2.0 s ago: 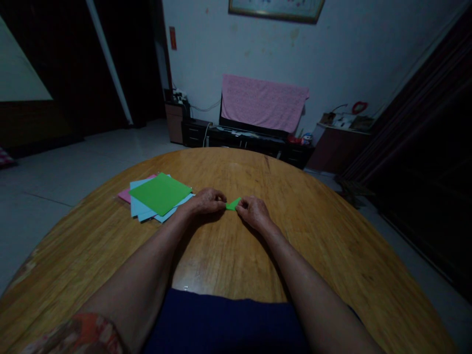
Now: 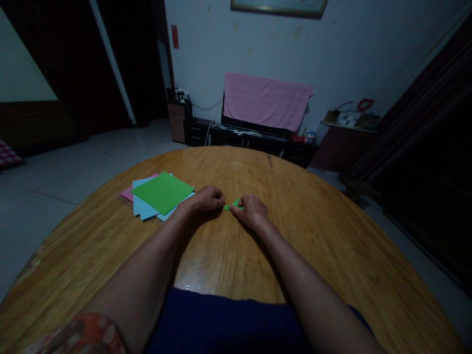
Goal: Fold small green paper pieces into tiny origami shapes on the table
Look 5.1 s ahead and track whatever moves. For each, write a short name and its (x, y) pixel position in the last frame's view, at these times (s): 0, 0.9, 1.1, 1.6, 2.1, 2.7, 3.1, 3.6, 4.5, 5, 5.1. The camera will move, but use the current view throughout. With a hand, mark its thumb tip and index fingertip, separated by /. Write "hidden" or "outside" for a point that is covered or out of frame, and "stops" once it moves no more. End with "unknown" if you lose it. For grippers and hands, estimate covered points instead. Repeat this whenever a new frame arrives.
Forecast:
folded green origami paper: (235, 205) (234, 205) (234, 205) (235, 204) (239, 204) (242, 204) (239, 195) (250, 187) (244, 207) (248, 210) (247, 210)
left hand: (223, 203)/(222, 207) (223, 203)/(222, 206) (223, 203)/(222, 207) (227, 203)/(223, 207) (230, 208)/(225, 206) (228, 208)/(227, 206) (233, 197)/(236, 184) unknown
right hand: (231, 207)/(239, 209) (236, 205)/(240, 209) (239, 206)/(240, 209) (233, 206)/(239, 209) (242, 208)/(245, 211) (248, 210)/(254, 209) (249, 203)/(249, 203) (251, 188)/(249, 187) (243, 193)/(243, 197) stops

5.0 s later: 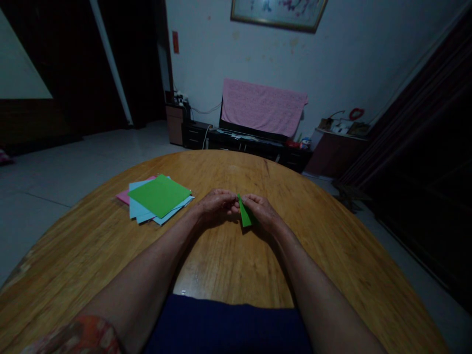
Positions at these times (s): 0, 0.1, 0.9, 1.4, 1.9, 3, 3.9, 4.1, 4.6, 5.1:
folded green origami paper: (244, 214) (244, 215) (243, 218) (244, 222) stops

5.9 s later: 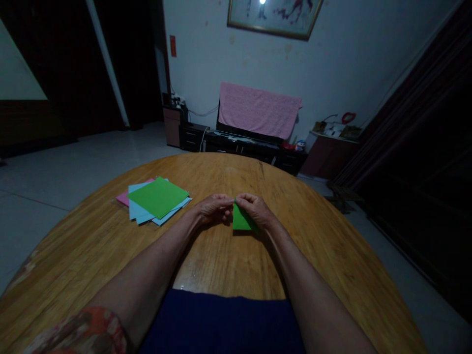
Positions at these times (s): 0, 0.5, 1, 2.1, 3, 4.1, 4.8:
folded green origami paper: (241, 219) (240, 219) (238, 218) (236, 218) (236, 219) (232, 206) (232, 202)
left hand: (236, 201)/(228, 205) (237, 200)/(232, 202) (235, 202)/(230, 204) (232, 200)/(228, 202) (234, 200)/(229, 202) (230, 198)/(229, 200) (229, 188)/(230, 192)
right hand: (235, 199)/(236, 202) (236, 198)/(237, 202) (235, 200)/(237, 206) (234, 201)/(235, 207) (234, 207)/(237, 212) (241, 198)/(238, 192) (237, 204)/(236, 204)

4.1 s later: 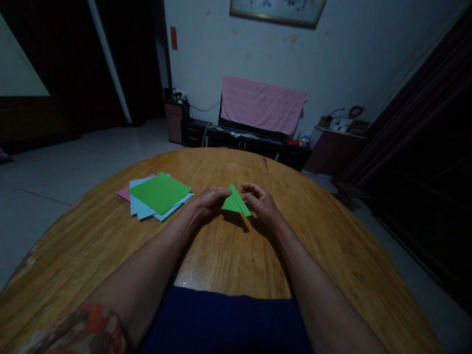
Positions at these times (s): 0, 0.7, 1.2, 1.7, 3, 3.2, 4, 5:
folded green origami paper: (235, 202) (235, 198) (235, 201) (236, 207) (237, 214) stops
left hand: (233, 193)/(232, 196) (232, 183)/(233, 187) (231, 188)/(226, 192) (234, 193)/(229, 196) (236, 200)/(227, 202) stops
right hand: (245, 193)/(242, 188) (241, 200)/(240, 200) (247, 191)/(239, 198) (240, 196)/(238, 204) (237, 197)/(241, 205) stops

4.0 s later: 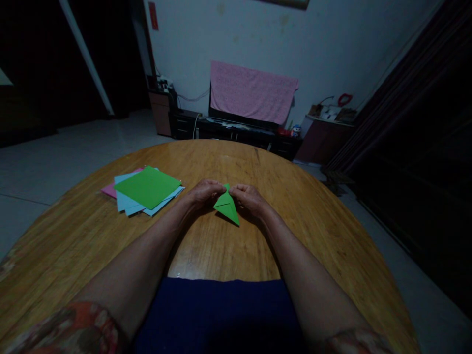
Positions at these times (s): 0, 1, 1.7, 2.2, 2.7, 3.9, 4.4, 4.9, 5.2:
left hand: (226, 192)/(219, 193) (225, 190)/(221, 194) (230, 187)/(227, 185) (228, 187)/(223, 191) (228, 187)/(226, 192) stops

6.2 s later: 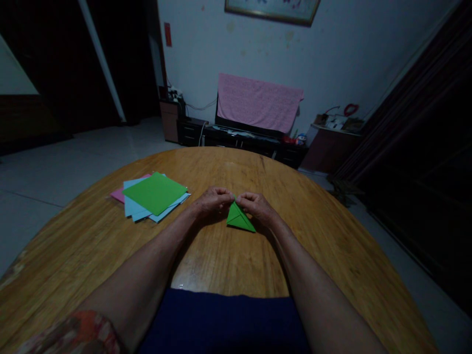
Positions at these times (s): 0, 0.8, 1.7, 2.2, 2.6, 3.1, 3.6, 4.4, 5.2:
left hand: (236, 199)/(230, 201) (235, 200)/(229, 203) (239, 192)/(235, 191) (240, 193)/(236, 194) (240, 195)/(234, 198) (238, 196)/(232, 199) (236, 197)/(229, 201) (236, 199)/(231, 201) (236, 196)/(231, 197)
right hand: (236, 200)/(238, 205) (236, 197)/(238, 201) (241, 192)/(243, 196) (239, 193)/(240, 196) (238, 194)/(239, 196) (236, 195)/(238, 197) (235, 197)/(238, 201) (235, 201)/(238, 205) (237, 197)/(236, 203)

